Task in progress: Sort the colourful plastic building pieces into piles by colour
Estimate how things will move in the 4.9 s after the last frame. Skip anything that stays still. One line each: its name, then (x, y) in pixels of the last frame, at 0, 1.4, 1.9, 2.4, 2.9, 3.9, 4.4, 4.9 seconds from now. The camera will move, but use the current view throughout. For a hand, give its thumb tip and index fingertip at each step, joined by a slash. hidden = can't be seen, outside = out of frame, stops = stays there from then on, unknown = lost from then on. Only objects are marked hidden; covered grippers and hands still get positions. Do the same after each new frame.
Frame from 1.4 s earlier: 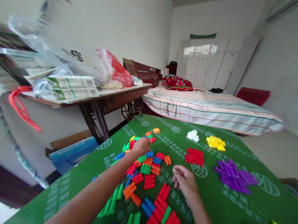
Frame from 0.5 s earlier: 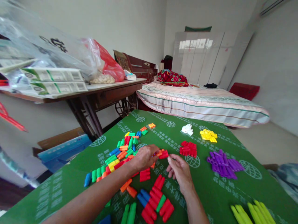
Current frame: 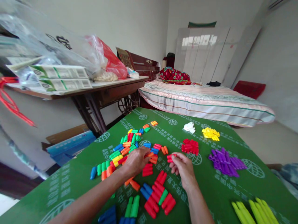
red ribbed building piece: (170, 159) (158, 170) stops
small red building piece: hidden hidden (126, 147) (131, 146) (170, 142) hidden hidden hidden
left hand: (149, 157)/(149, 159) (113, 147)/(115, 151) (123, 160)/(125, 159) (128, 149)/(130, 150) (170, 144)/(170, 145) (184, 137)/(184, 138) (145, 145)/(144, 149) unknown
right hand: (172, 155)/(171, 156) (166, 162)/(166, 163) (166, 163)/(166, 164) (167, 163)/(166, 164) (166, 160)/(164, 161) (166, 160)/(164, 161) (166, 161)/(164, 162) (167, 165)/(167, 164)

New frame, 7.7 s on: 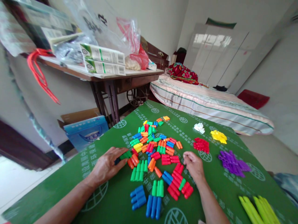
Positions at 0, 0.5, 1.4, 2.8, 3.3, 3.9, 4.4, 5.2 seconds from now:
green triple building piece: (126, 156) (124, 157) (127, 160) (163, 160) (161, 161) (161, 160) (161, 161) (153, 152)
orange double building piece: (133, 161) (132, 162) (134, 165) (172, 162) (173, 162) (171, 163) (171, 163) (175, 159)
left hand: (127, 160)/(129, 151) (127, 161)/(130, 151) (126, 161)/(128, 145) (163, 159)/(161, 148) (162, 160)/(161, 154) (159, 158)/(160, 153) (162, 160)/(161, 156) (153, 152)/(152, 148)
right hand: (183, 155)/(182, 155) (183, 155)/(182, 155) (183, 155)/(183, 155) (169, 164)/(167, 162) (170, 163)/(168, 162) (169, 164)/(166, 164) (169, 164)/(167, 162) (175, 161)/(174, 155)

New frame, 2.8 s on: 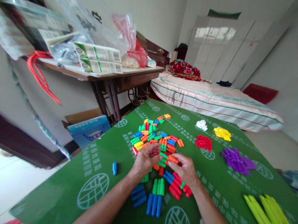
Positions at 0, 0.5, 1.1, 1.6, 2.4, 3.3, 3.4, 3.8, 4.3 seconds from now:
green triple building piece: (163, 158) (161, 159) (161, 158) (161, 159) (153, 151) (147, 149) stops
left hand: (163, 157)/(161, 146) (162, 158)/(161, 152) (159, 157)/(160, 151) (161, 158)/(161, 154) (153, 150)/(152, 146) (147, 148)/(148, 143) (146, 148)/(147, 143) (146, 148)/(146, 144) (144, 149)/(145, 147)
right hand: (169, 162)/(168, 160) (171, 161)/(169, 160) (170, 162)/(167, 162) (170, 162)/(167, 161) (176, 159)/(174, 153) (180, 159)/(174, 156) (181, 159)/(174, 156) (182, 155)/(179, 154) (183, 154)/(181, 151)

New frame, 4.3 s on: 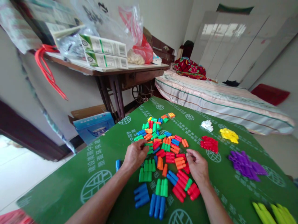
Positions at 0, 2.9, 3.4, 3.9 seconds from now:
green double building piece: hidden hidden (156, 130) (162, 135)
left hand: (147, 147)/(149, 146) (155, 127)/(152, 129) (153, 134)/(151, 134) (155, 141)/(152, 143)

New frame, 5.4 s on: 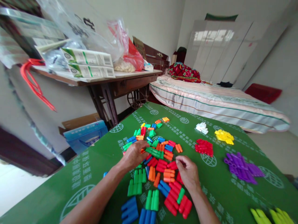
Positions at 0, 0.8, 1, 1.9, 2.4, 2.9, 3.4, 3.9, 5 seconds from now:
green double building piece: (151, 151) (157, 154) (164, 162) (168, 171) (169, 170) (169, 170) (168, 169) (168, 170) (162, 169)
green double building piece: (159, 154) (165, 153) (171, 161) (180, 163) (174, 166) (174, 166) (174, 165) (174, 165) (169, 167)
left hand: (146, 154)/(150, 149) (154, 157)/(157, 151) (161, 166)/(166, 159) (167, 180)/(166, 176) (169, 179)/(167, 176) (170, 178)/(168, 175) (167, 175)/(166, 171) (140, 163)/(142, 156) (158, 157)/(156, 154)
right hand: (178, 161)/(174, 160) (175, 158)/(173, 158) (173, 160)/(172, 158) (182, 160)/(182, 157) (177, 162)/(176, 159) (176, 164)/(176, 159) (175, 164)/(176, 159) (175, 164)/(176, 159) (173, 163)/(171, 164)

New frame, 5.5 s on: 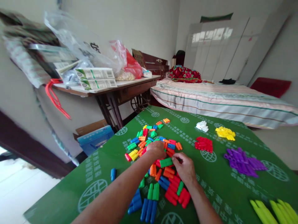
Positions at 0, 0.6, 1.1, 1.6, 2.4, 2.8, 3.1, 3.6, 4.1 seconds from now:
orange ribbed building piece: (165, 146) (174, 152) (173, 156) hidden hidden hidden hidden hidden hidden
left hand: (166, 157)/(162, 149) (165, 166)/(167, 154) (164, 163)/(163, 149) (169, 165)/(167, 151) (169, 166)/(169, 151) (167, 167)/(167, 150) (168, 169)/(168, 152) (164, 169)/(168, 153) (165, 170)/(171, 155)
right hand: (173, 157)/(171, 159) (175, 153)/(174, 152) (173, 154)/(172, 152) (171, 157)/(170, 157) (172, 155)/(170, 156) (172, 155)/(169, 156) (170, 158)/(167, 160) (167, 159)/(166, 165) (166, 160)/(166, 167)

